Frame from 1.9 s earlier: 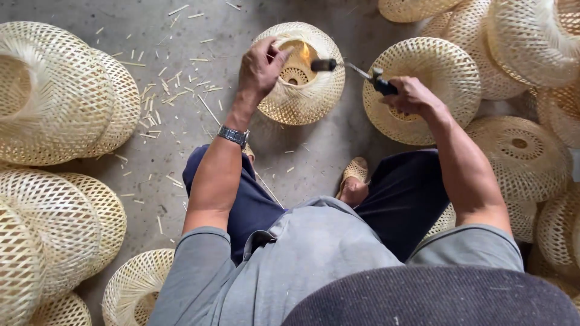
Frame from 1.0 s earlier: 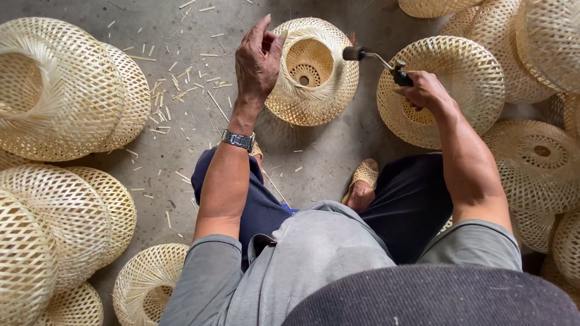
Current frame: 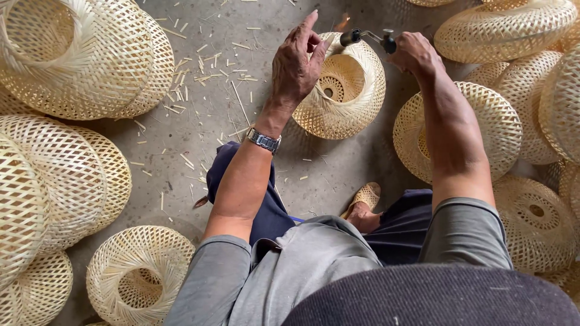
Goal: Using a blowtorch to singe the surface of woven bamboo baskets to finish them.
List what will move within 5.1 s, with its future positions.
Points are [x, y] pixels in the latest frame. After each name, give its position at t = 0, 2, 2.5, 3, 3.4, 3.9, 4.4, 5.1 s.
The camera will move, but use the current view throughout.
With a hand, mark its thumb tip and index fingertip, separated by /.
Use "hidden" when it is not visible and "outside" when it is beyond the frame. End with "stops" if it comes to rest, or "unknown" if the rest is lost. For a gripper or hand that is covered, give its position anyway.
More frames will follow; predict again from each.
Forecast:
gas blowtorch with green hose: [374, 37] [386, 122] [415, 121] [423, 90] [424, 74] [421, 59] [373, 35] [356, 46]
right hand: [394, 57]/[394, 53] [408, 151]/[413, 138] [426, 145]/[432, 137] [430, 122]/[433, 120] [428, 101]/[434, 103] [427, 80]/[433, 82] [389, 56]/[395, 53] [371, 66]/[376, 58]

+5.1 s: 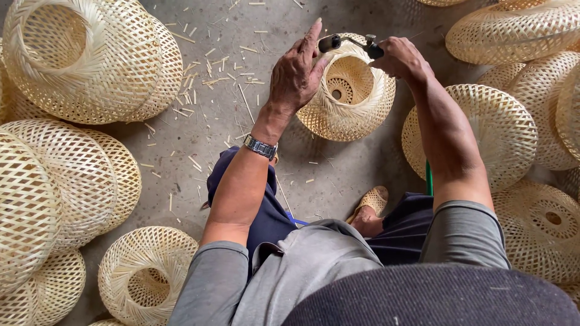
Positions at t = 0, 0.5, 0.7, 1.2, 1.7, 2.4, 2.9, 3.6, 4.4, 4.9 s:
round woven bamboo basket: [345, 87] [345, 87] [345, 87] [345, 87] [345, 87] [340, 84] [321, 74] [325, 40] [392, 35] [402, 32]
gas blowtorch with green hose: [357, 43] [403, 61] [405, 83] [368, 84] [411, 87] [420, 71] [383, 82] [391, 68] [411, 91] [411, 86]
left hand: [329, 59]/[316, 18] [329, 60]/[317, 18] [329, 66]/[322, 25] [329, 73]/[330, 51] [330, 99]/[324, 90] [331, 116]/[339, 91] [349, 106]/[345, 93] [331, 105]/[326, 99] [348, 97]/[345, 91] [349, 103]/[349, 98]
right hand: [373, 63]/[378, 55] [410, 90]/[420, 81] [418, 113]/[429, 103] [389, 116]/[392, 101] [429, 118]/[430, 110] [426, 115]/[437, 94] [411, 117]/[409, 91] [420, 88]/[415, 93] [443, 110]/[442, 106] [443, 116]/[444, 103]

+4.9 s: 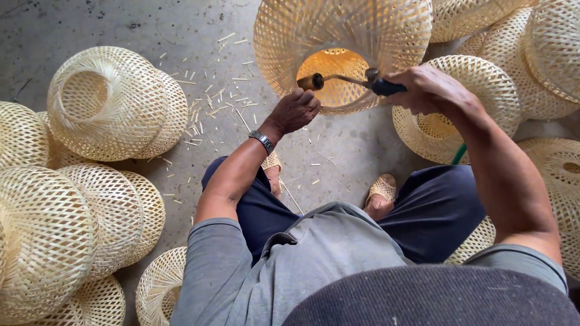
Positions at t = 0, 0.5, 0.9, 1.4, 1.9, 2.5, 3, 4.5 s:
round woven bamboo basket: [342, 41] [353, 44] [346, 43] [323, 60] [312, 83] [292, 98] [278, 82] [311, 60]
gas blowtorch with green hose: [354, 81] [351, 77] [352, 67] [348, 72] [344, 74] [325, 74] [332, 98] [357, 96]
left hand: [313, 111]/[312, 106] [317, 113]/[314, 110] [318, 113]/[315, 110] [320, 111]/[316, 109] [324, 115]/[321, 109] [322, 118]/[326, 111] [324, 123]/[319, 123] [328, 122]/[331, 108]
right hand: [390, 99]/[389, 88] [382, 100]/[378, 75] [382, 103]/[376, 81] [377, 107]/[375, 82] [368, 105]/[370, 84] [362, 100]/[353, 76] [360, 102]/[360, 98] [386, 101]/[381, 93]

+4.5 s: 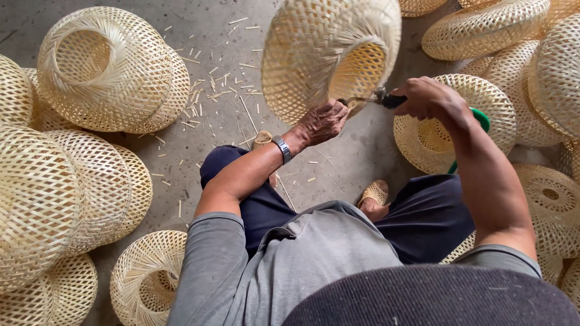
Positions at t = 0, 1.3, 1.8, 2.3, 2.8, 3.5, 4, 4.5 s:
round woven bamboo basket: [330, 56] [319, 52] [287, 30] [279, 66] [251, 62] [262, 39] [259, 28] [250, 33]
gas blowtorch with green hose: [370, 100] [368, 95] [474, 63] [390, 100] [376, 98] [381, 97] [389, 91] [382, 91]
left hand: [338, 121]/[343, 107] [333, 113]/[344, 97] [290, 49]/[266, 17] [244, 30]/[271, 32] [224, 35]/[237, 38] [223, 22]/[248, 24] [203, 28]/[229, 19] [206, 26]/[224, 13]
right hand: [398, 108]/[394, 99] [396, 120]/[401, 97] [471, 133]/[477, 117] [414, 139]/[419, 122] [399, 132]/[402, 120] stops

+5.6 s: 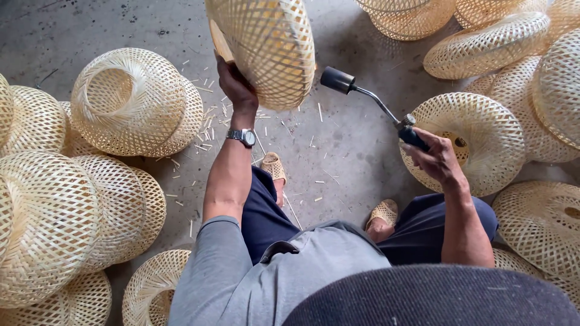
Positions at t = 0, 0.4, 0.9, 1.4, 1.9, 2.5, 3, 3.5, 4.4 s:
round woven bamboo basket: [262, 43] [262, 56] [267, 50] [281, 69] [269, 79] [284, 65] [273, 90] [277, 94] [281, 79]
gas blowtorch with green hose: [383, 107] [380, 109] [387, 106] [396, 101] [401, 98] [388, 102] [427, 83] [406, 99] [401, 104]
left hand: [212, 57]/[234, 50] [225, 57]/[235, 47] [226, 58]/[236, 44] [235, 53]/[271, 45] [241, 56]/[272, 52] [252, 57]/[282, 49] [242, 65]/[276, 66] [243, 62]/[266, 71] [262, 56]/[264, 79]
right hand: [403, 148]/[403, 133] [402, 148]/[401, 134] [406, 148]/[407, 133] [410, 144]/[411, 131] [412, 138]/[418, 126] [401, 144]/[410, 124] [429, 127]/[434, 115] [416, 140]/[423, 125] [415, 144]/[417, 130]

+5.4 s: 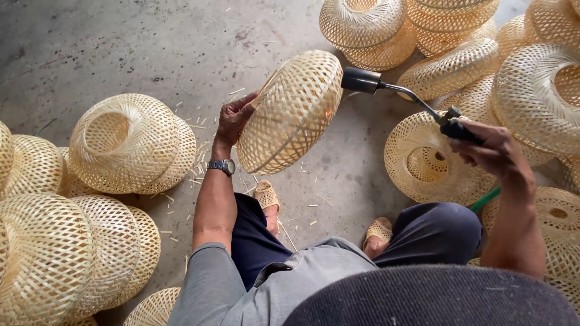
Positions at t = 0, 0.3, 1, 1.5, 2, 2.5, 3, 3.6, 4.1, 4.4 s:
round woven bamboo basket: [290, 112] [295, 115] [289, 95] [282, 87] [274, 83] [273, 84] [249, 70] [230, 58] [231, 62] [233, 61]
gas blowtorch with green hose: [423, 103] [439, 94] [439, 75] [416, 85] [433, 54] [443, 34] [423, 71] [397, 93] [387, 69] [380, 45]
left hand: [252, 106]/[254, 92] [246, 105]/[255, 97] [236, 96]/[248, 98] [226, 121]/[240, 120] [206, 125]/[223, 121] [197, 125]/[214, 117] [196, 124]/[215, 113] [164, 134]/[181, 119] [168, 101]/[183, 83] [180, 79]/[193, 61]
right hand: [453, 141]/[452, 122] [472, 134]/[470, 118] [468, 124]/[467, 105] [454, 124]/[457, 95] [469, 97]/[476, 69] [483, 81]/[485, 62] [451, 111]/[451, 93] [426, 133]/[424, 114] [418, 103]/[416, 84] [414, 85]/[413, 59]

